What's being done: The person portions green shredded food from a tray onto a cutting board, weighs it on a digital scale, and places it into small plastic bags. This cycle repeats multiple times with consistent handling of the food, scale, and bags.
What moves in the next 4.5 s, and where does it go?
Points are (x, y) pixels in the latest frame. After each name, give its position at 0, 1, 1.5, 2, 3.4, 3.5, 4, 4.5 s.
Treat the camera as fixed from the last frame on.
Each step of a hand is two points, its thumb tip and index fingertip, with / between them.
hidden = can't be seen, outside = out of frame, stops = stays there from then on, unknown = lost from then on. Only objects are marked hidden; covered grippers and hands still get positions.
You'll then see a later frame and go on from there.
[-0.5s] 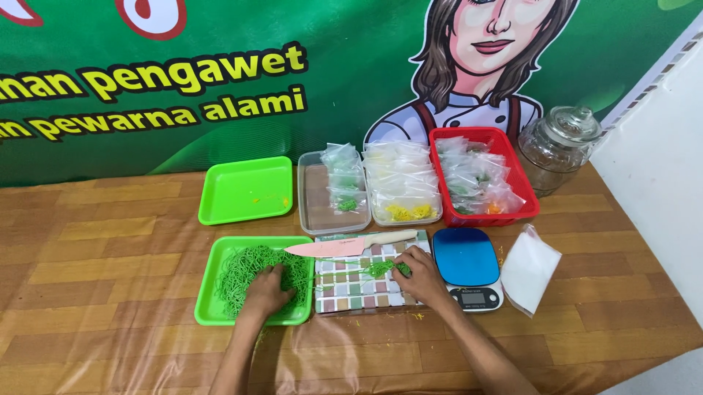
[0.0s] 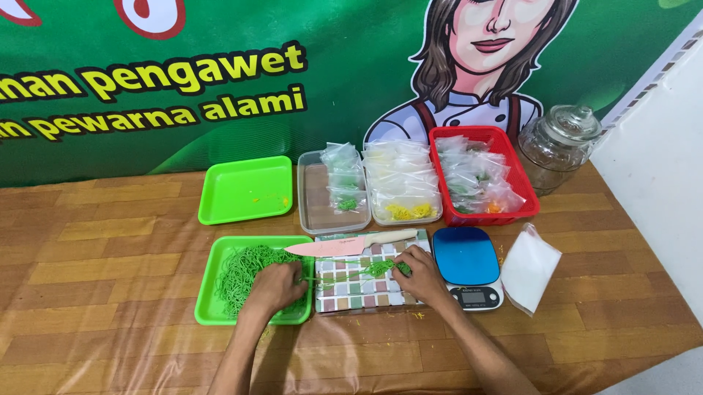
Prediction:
pink knife with cream handle: (351, 245) (351, 245) (351, 245) (351, 245) (362, 243) (361, 243) (367, 241) (354, 283)
small bunch of green shredded food: (383, 268) (386, 267) (364, 267) (370, 269) (369, 268) (368, 267) (373, 268) (400, 265)
left hand: (307, 285)/(294, 284) (381, 290)/(383, 255) (357, 287)/(362, 261) (322, 280)/(326, 271) (325, 273)/(324, 271) (327, 273)/(326, 271) (347, 270)/(348, 267) (329, 272)/(324, 259)
right hand: (394, 270)/(395, 265) (398, 277)/(395, 261) (362, 278)/(358, 261) (396, 270)/(395, 268) (382, 257)/(376, 236) (378, 250)/(376, 232) (386, 270)/(379, 245) (380, 329)/(362, 279)

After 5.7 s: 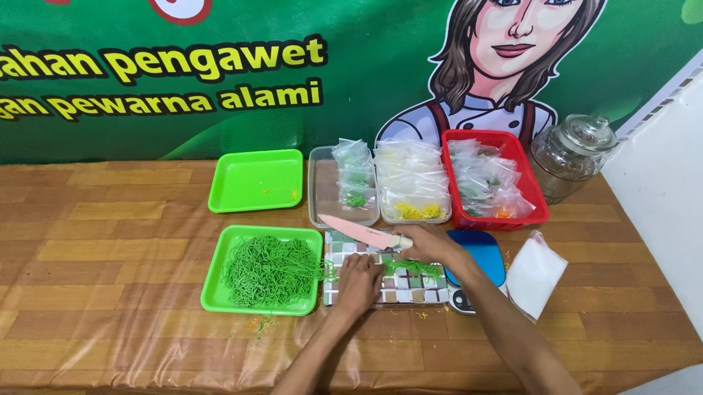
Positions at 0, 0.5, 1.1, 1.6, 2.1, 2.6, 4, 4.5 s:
small bunch of green shredded food: (411, 267) (411, 266) (399, 267) (407, 267) (472, 252) (474, 259) stops
left hand: (382, 277)/(382, 276) (371, 277)/(365, 259) (371, 279)/(374, 274) (363, 277)/(369, 267) (380, 296)/(370, 267) (391, 306)/(373, 264) stops
right hand: (399, 255)/(388, 235) (407, 247)/(400, 236) (386, 281)/(410, 253) (400, 268)/(403, 260) (472, 247)/(477, 244) (512, 284)/(524, 262) (526, 299)/(542, 283) (529, 299)/(531, 301)

